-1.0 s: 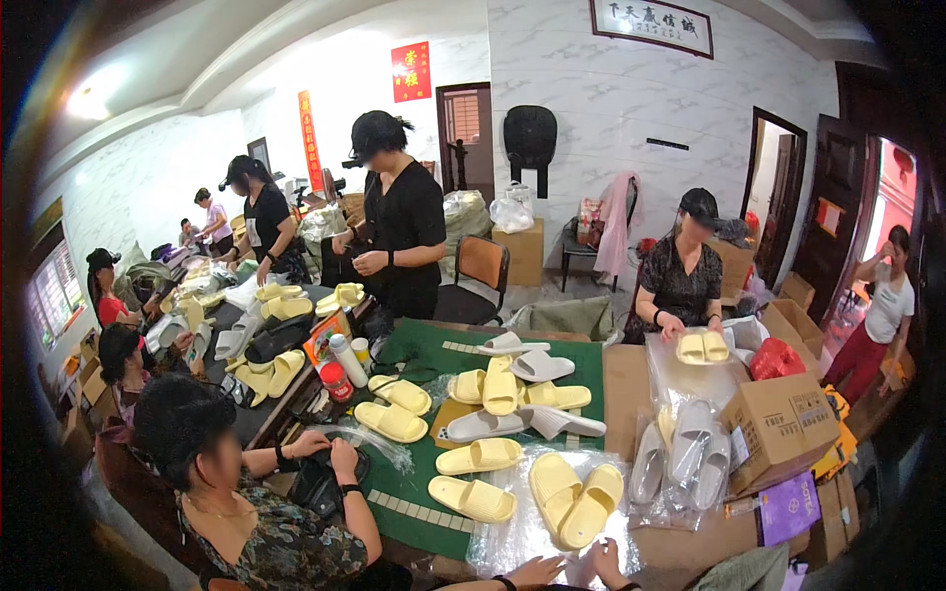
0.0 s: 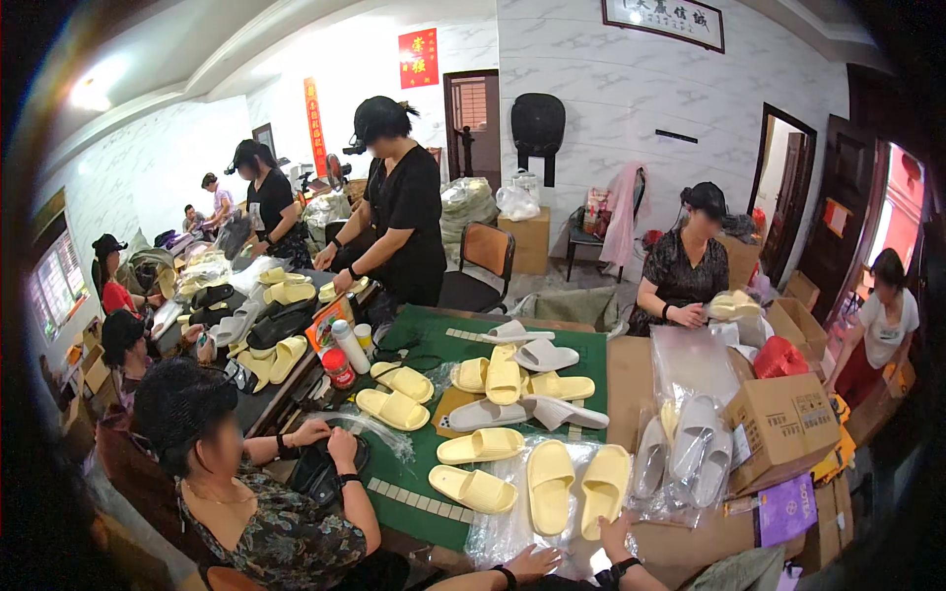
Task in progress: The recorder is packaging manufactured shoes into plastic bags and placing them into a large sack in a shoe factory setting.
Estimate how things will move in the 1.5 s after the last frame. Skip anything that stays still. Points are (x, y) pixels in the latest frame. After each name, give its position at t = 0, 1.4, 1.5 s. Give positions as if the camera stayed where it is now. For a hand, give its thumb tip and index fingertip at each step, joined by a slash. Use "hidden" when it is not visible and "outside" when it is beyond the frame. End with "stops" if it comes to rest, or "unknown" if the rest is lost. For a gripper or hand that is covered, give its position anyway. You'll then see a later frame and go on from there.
right hand: (602, 519)/(621, 509) (568, 500)/(582, 476) (569, 500)/(582, 477)

